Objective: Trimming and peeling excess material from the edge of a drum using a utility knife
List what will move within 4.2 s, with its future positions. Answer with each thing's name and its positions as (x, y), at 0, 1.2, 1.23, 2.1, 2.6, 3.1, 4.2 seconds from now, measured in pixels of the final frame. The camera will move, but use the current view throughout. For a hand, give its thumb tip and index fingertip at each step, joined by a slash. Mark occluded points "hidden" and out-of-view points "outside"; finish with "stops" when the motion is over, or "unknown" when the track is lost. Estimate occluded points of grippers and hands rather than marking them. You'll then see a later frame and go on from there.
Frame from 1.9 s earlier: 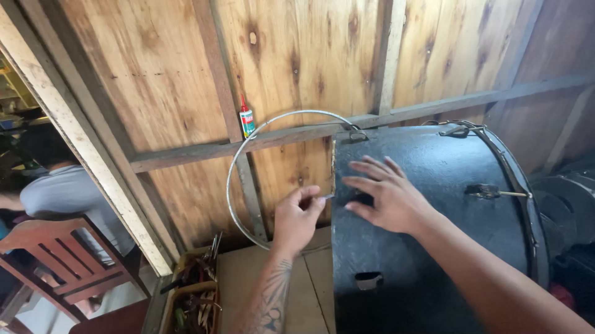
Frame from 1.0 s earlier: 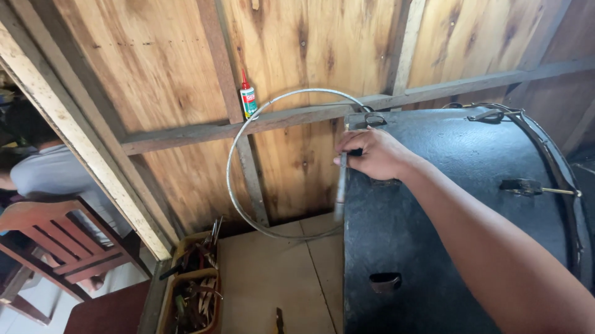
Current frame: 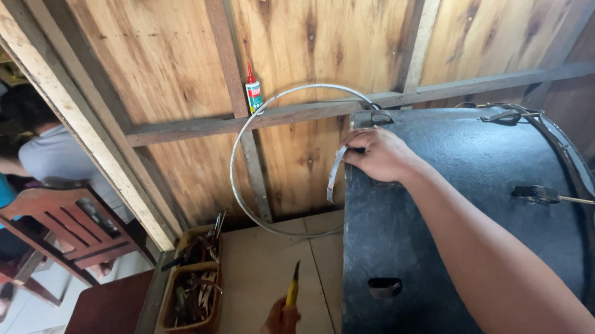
yellow utility knife: (293, 289) (343, 225) (343, 225) (345, 215) (344, 216) (345, 216) (348, 226)
thin gray strip of drum wrap: (335, 170) (335, 154) (334, 154) (325, 175) (332, 178) (306, 186) (314, 181)
left hand: (290, 303)/(290, 297) (348, 254)/(335, 227) (348, 254)/(335, 227) (352, 258)/(339, 217) (349, 262)/(337, 219) (354, 266)/(339, 219) (354, 274)/(345, 230)
right hand: (343, 156)/(344, 157) (331, 141)/(325, 141) (332, 140)/(324, 142) (321, 156)/(318, 163) (320, 162)/(308, 162) (308, 169)/(294, 174) (307, 163)/(296, 167)

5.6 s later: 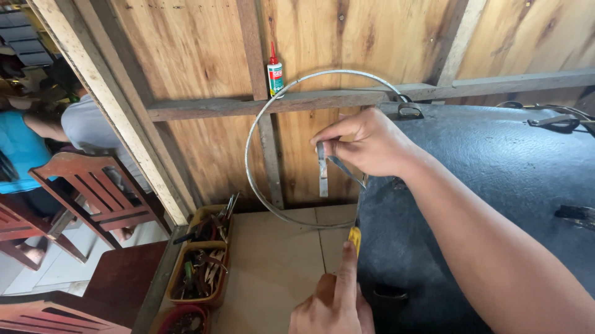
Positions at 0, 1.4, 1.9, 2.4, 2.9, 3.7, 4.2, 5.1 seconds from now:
yellow utility knife: (355, 239) (361, 238) (359, 251) (327, 272) (338, 270) (356, 227) (357, 225) (359, 223)
thin gray strip of drum wrap: (322, 158) (310, 163) (310, 165) (315, 186) (320, 205) (313, 197) (320, 194) (318, 193)
left hand: (352, 291)/(346, 243) (336, 287)/(356, 241) (357, 310)/(355, 255) (323, 301)/(311, 268) (332, 314)/(329, 264) (355, 279)/(348, 232) (356, 276)/(351, 230) (358, 279)/(355, 232)
right hand: (323, 147)/(312, 142) (312, 152)/(302, 148) (312, 151)/(303, 149) (341, 186)/(342, 177) (348, 181)/(351, 188) (345, 181)/(348, 185) stops

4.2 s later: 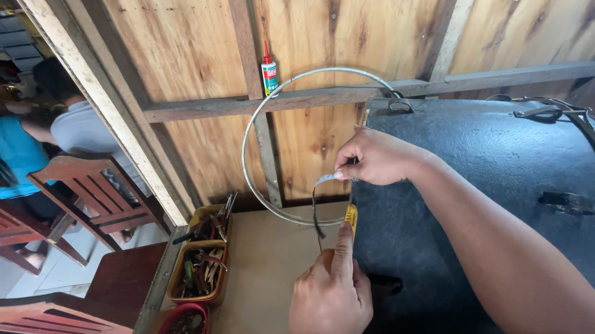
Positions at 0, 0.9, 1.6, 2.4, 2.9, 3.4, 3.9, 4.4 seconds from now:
yellow utility knife: (351, 218) (352, 216) (352, 232) (349, 249) (351, 260) (348, 266) (348, 222) (352, 220)
left hand: (350, 267)/(344, 223) (352, 270)/(348, 224) (347, 272)/(351, 240) (345, 279)/(348, 255) (351, 283)/(349, 266) (341, 304)/(340, 271) (349, 277)/(341, 230) (355, 274)/(345, 227)

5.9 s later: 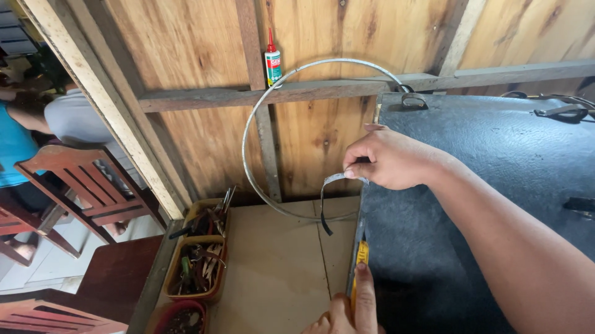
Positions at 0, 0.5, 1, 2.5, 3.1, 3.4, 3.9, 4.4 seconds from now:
yellow utility knife: (363, 255) (357, 266) (353, 274) (366, 230) (362, 241) (363, 227) (367, 226) (364, 244)

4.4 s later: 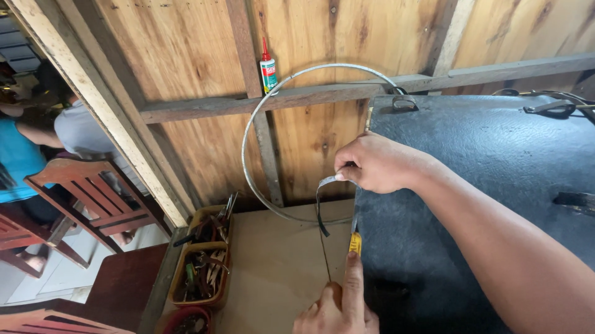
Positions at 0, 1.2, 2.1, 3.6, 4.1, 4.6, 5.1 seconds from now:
yellow utility knife: (355, 245) (345, 271) (327, 174) (299, 248) (303, 269) (298, 276) (268, 235)
thin gray strip of drum wrap: (319, 186) (319, 186) hidden (336, 240) (338, 256) (335, 260) (309, 240)
left hand: (352, 306)/(350, 253) (337, 321)/(327, 276) (353, 186)/(354, 195) (323, 251)/(327, 256) (325, 269)/(328, 274) (322, 278)/(326, 286) (295, 242)/(299, 257)
right hand: (340, 174)/(345, 178) (340, 176)/(343, 179) (367, 149)/(354, 149) (371, 150)/(356, 158) (373, 150)/(359, 157) (370, 152)/(358, 157) (362, 162)/(352, 162)

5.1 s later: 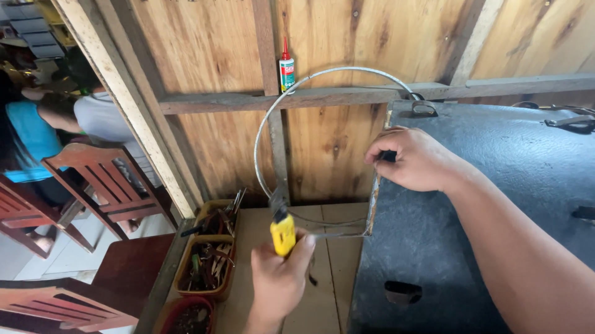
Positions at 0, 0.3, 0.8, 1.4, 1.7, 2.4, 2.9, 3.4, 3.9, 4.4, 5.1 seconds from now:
yellow utility knife: (283, 230) (280, 226) (259, 194) (264, 237) (277, 237) (365, 273) (424, 322) outside (415, 251) (407, 232) (419, 231)
thin gray strip of drum wrap: (325, 237) (322, 239) (311, 214) (313, 244) (321, 242) (423, 305) outside outside outside stops
large black drum: (494, 218) (494, 218) (494, 218) (494, 218) (497, 216) (501, 222) (503, 245) (504, 246) (516, 250) (541, 250) (550, 250)
left hand: (309, 239)/(312, 254) (303, 241)/(301, 254) (290, 207)/(294, 209) (290, 244)/(294, 246) (298, 248)/(302, 247) (388, 289)/(378, 290) outside outside (413, 262)/(418, 246) (418, 237)/(423, 216) (418, 243)/(422, 220)
right hand: (380, 165)/(369, 164) (378, 167)/(368, 168) (368, 221)/(359, 214) (359, 164)/(360, 161) (363, 135)/(376, 135) (413, 197)/(413, 196) (531, 248)/(523, 227) (542, 261)/(534, 236) (507, 236)/(507, 218) (479, 238)/(461, 216) (477, 238)/(454, 220)

